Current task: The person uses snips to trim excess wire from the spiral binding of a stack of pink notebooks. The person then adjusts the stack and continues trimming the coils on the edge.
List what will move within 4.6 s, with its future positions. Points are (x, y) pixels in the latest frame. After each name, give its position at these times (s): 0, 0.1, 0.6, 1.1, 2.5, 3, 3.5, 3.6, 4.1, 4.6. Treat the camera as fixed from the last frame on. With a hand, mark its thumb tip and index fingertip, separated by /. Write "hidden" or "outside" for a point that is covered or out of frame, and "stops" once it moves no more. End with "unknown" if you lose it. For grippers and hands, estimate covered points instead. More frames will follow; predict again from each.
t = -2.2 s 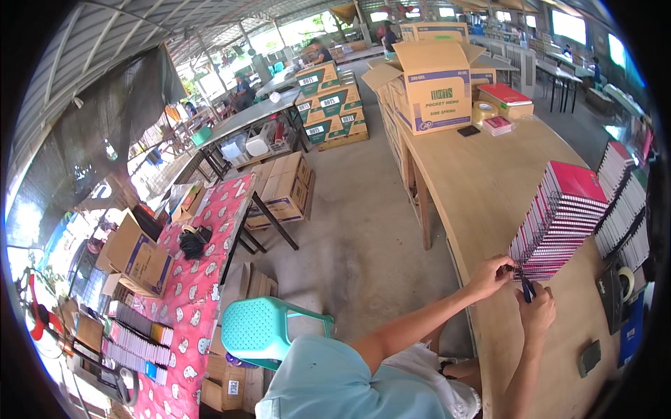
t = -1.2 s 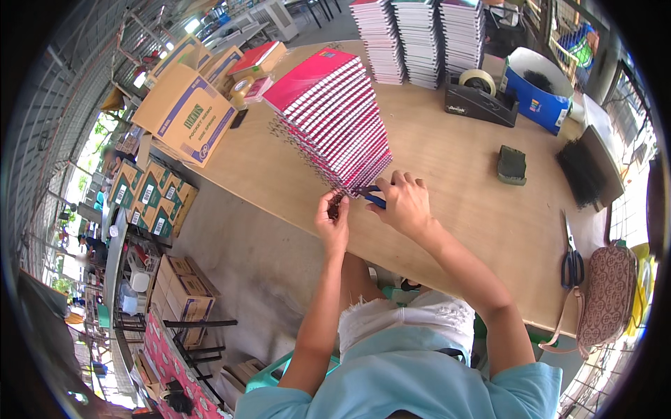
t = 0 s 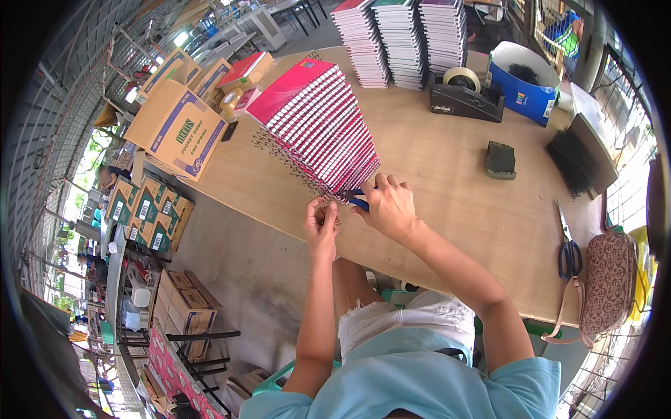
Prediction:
blue-handled snips: (353, 198) (352, 198) (351, 199) (351, 196) (348, 191) (347, 188) (350, 186) stops
bunch of black wire offcuts: (321, 215) (321, 215) (319, 211) (316, 213) (315, 205) (313, 203) (309, 206) (309, 204) (305, 202) (303, 199)
left hand: (332, 203)/(331, 204) (331, 199)/(330, 200) (329, 198)/(329, 198) (328, 198)/(322, 195) (326, 190)/(321, 188) (323, 188)/(319, 187) (318, 191)/(313, 190) (319, 190)/(313, 188) (314, 187)/(308, 185) (312, 185)/(306, 182)
right hand: (359, 210)/(368, 189) (357, 211)/(367, 190) (358, 212)/(366, 194) (357, 208)/(364, 188) (352, 203)/(363, 183) (351, 200)/(362, 176) (350, 200)/(364, 173) (348, 199)/(362, 171) (348, 196)/(361, 169) (350, 197)/(364, 174)

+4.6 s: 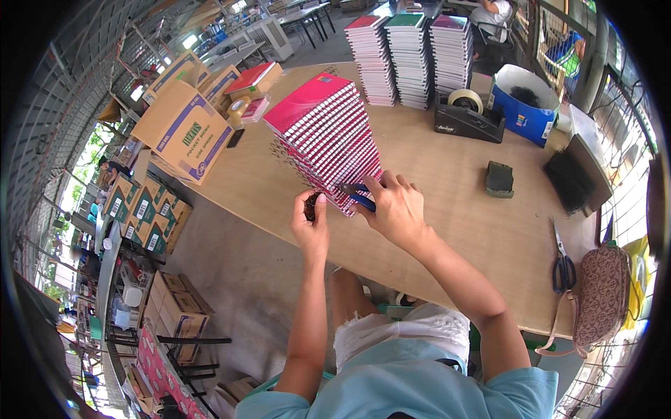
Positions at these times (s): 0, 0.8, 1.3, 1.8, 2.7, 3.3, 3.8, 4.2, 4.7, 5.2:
blue-handled snips: (358, 194) (352, 187) (361, 184) (492, 164) (456, 163) (446, 185) (429, 184) (364, 201) (349, 181) (345, 180)
bunch of black wire offcuts: (311, 207) (310, 203) (305, 204) (497, 131) hidden hidden hidden hidden hidden hidden
left hand: (321, 195)/(314, 192) (321, 188)/(316, 189) (313, 188)/(311, 189) (489, 115)/(503, 124) (368, 218)/(374, 202) (512, 60)/(496, 43) (355, 310)/(353, 306) (361, 313)/(354, 308) (306, 186)/(295, 177) (314, 180)/(307, 175)
right hand: (357, 209)/(372, 187) (353, 200)/(363, 170) (360, 195)/(373, 181) (491, 152)/(478, 152) (451, 164)/(439, 162) (448, 182)/(431, 182) (421, 192)/(414, 185) (365, 217)/(369, 190) (355, 195)/(365, 169) (349, 194)/(361, 168)

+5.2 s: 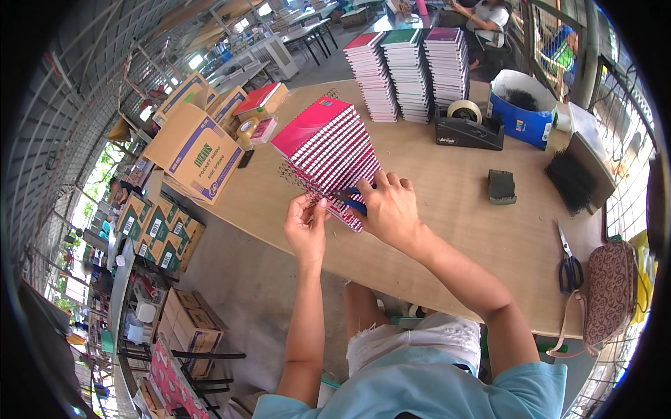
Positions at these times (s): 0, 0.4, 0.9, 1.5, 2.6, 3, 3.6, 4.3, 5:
blue-handled snips: (350, 198) (349, 200) (346, 198) (348, 192) (343, 189) (349, 184) (344, 186) (344, 177) (334, 179)
left hand: (321, 200)/(315, 194) (320, 199)/(315, 195) (321, 199)/(316, 195) (317, 196)/(314, 191) (315, 191)/(311, 185) (315, 192)/(311, 188) (313, 188)/(310, 186) (311, 183)/(308, 181) (304, 179)/(302, 177)
right hand: (355, 211)/(365, 186) (353, 212)/(365, 196) (351, 209)/(361, 189) (350, 206)/(364, 181) (349, 200)/(359, 180) (351, 198)/(362, 175) (346, 200)/(357, 180) (344, 190)/(359, 171) (342, 193)/(352, 174)

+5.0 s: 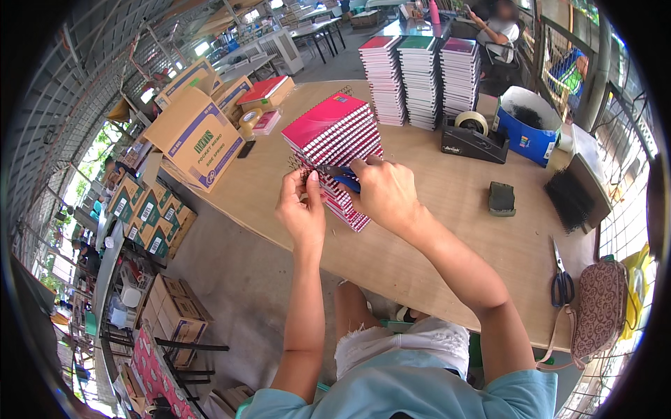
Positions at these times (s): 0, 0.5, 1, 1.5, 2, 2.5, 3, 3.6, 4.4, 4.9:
blue-handled snips: (342, 176) (409, 176) (411, 183) (421, 179) (430, 175) (348, 169) (340, 168) (338, 167) (337, 164) (347, 160)
bunch of black wire offcuts: (304, 183) (320, 186) (350, 203) (521, 105) hidden hidden hidden hidden hidden hidden
left hand: (312, 173)/(310, 171) (308, 174)/(317, 180) (336, 197)/(354, 200) (514, 83)/(510, 92) (421, 211)/(413, 186) (304, 166)/(291, 154) (305, 165)/(299, 159) stops
right hand: (349, 191)/(360, 173) (393, 188)/(405, 172) (400, 190)/(403, 185) (424, 190)/(418, 192) (416, 185)/(427, 174) (348, 184)/(366, 159) (344, 183)/(361, 163) (341, 179)/(360, 156) (340, 177)/(361, 157) (350, 169)/(370, 154)

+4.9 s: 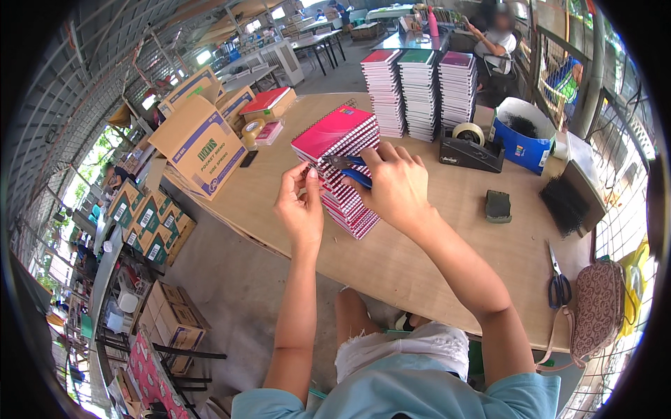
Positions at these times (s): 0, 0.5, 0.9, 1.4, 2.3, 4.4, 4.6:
blue-handled snips: (350, 169) (404, 187) (376, 181) (338, 141) (446, 192) (347, 191) (353, 205)
left hand: (311, 171)/(308, 165) (316, 182)/(314, 177) (303, 177)/(299, 169) (304, 176)/(305, 168) (539, 173)/(540, 152) (326, 127)/(329, 115) (326, 127)/(330, 115)
right hand: (353, 177)/(372, 163) (395, 201)/(406, 185) (373, 190)/(377, 160) (333, 157)/(342, 128) (456, 189)/(445, 183) (342, 205)/(357, 186) (345, 197)/(350, 198)

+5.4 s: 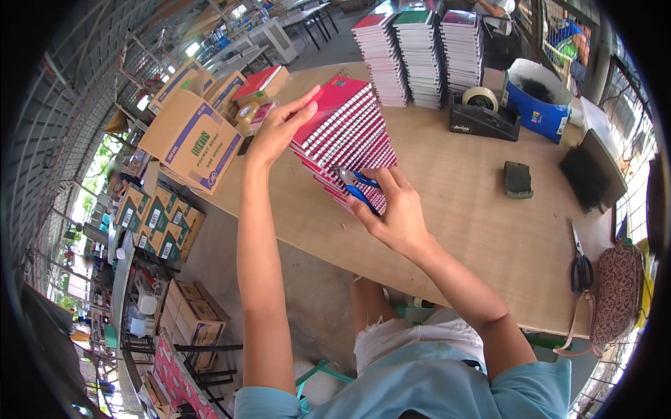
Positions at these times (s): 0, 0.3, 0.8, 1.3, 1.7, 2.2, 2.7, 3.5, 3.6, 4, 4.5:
blue-handled snips: (358, 185) (348, 185) (357, 189) (359, 193) (365, 194) (367, 200) (369, 204) (373, 209) (375, 221) (370, 211) (370, 215)
right hand: (353, 201)/(368, 179) (351, 201)/(362, 176) (354, 202)/(366, 181) (355, 204)/(368, 185) (359, 207)/(367, 195) (361, 208)/(371, 203) (362, 216)/(368, 206) (369, 217)/(378, 203) (370, 213)/(373, 213) (371, 221)/(381, 205) (371, 222)/(383, 209)

